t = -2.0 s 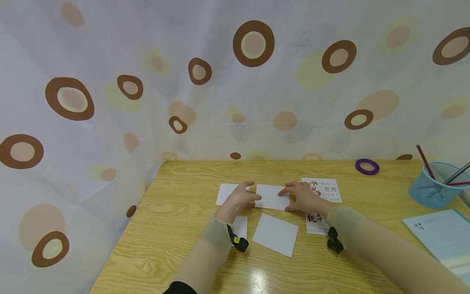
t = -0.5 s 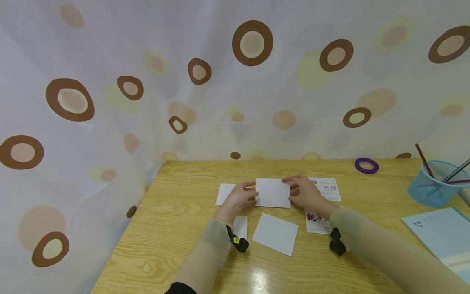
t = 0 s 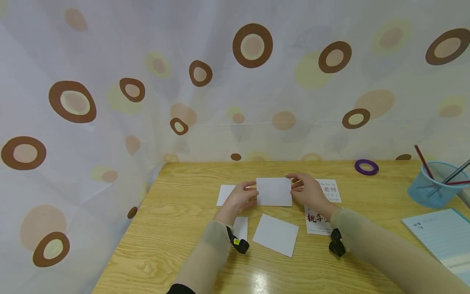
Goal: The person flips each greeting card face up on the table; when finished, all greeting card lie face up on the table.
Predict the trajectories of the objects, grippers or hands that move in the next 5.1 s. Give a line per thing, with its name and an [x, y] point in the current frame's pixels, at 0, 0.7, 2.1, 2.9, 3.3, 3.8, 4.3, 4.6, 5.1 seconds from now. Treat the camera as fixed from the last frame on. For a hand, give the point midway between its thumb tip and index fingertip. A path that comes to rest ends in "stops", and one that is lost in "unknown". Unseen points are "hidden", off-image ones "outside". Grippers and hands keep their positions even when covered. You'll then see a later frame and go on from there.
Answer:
sunflower greeting card: [274, 192] [275, 189] [276, 185] [278, 183] [277, 184] [279, 187] [282, 187] stops
right hand: [292, 182] [294, 179] [295, 186] [298, 177] [297, 178] [299, 179] stops

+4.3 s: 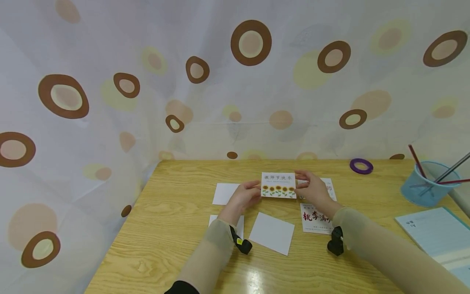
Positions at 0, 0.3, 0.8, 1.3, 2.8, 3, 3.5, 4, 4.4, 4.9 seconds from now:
left hand: [265, 185] [264, 185] [264, 184] [263, 185] [256, 190] [256, 191] [256, 194] [256, 196] stops
right hand: [298, 179] [297, 179] [296, 180] [297, 180] [295, 188] [295, 191] [294, 199] [296, 214] [296, 221] [294, 219]

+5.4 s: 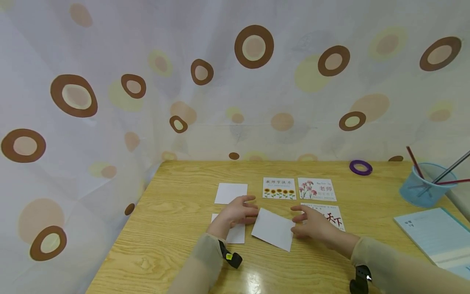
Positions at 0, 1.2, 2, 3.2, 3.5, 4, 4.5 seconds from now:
plum blossom greeting card: [273, 229] [274, 226] [278, 220] [279, 209] stops
right hand: [294, 217] [298, 217] [300, 211] [298, 203] [298, 204] [299, 203] [301, 200]

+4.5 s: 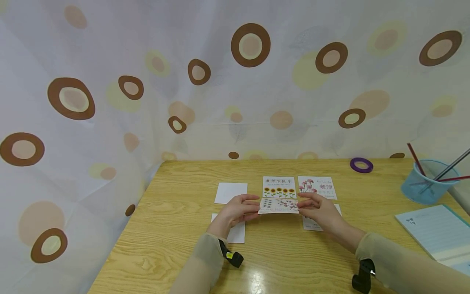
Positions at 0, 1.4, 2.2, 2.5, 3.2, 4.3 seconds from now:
left hand: [264, 200] [266, 204] [265, 204] [263, 203] [261, 201] [240, 188]
right hand: [301, 199] [300, 204] [306, 203] [306, 203] [306, 203] [296, 185]

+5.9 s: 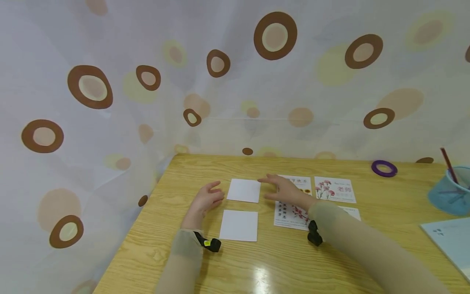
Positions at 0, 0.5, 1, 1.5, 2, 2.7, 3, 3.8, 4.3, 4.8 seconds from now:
red calligraphy greeting card: [244, 190] [244, 190] [243, 190] [243, 190] [244, 187] [246, 181] [246, 181] [249, 181] [252, 183] [254, 183]
left hand: [228, 186] [227, 186] [228, 186] [228, 187] [230, 187] [232, 184] [233, 184] [235, 180] [239, 180] [241, 179]
right hand: [265, 186] [258, 193] [256, 195] [257, 194] [258, 189] [262, 177] [263, 177] [266, 173] [269, 172] [271, 171]

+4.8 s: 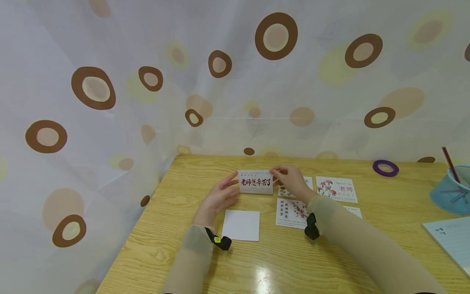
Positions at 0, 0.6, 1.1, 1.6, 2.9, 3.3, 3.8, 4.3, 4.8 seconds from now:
left hand: [243, 178] [247, 178] [249, 179] [248, 179] [248, 178] [247, 179] [239, 183] [227, 191] [225, 197]
right hand: [273, 171] [276, 170] [278, 171] [277, 171] [276, 172] [275, 171] [270, 175] [268, 185] [260, 208]

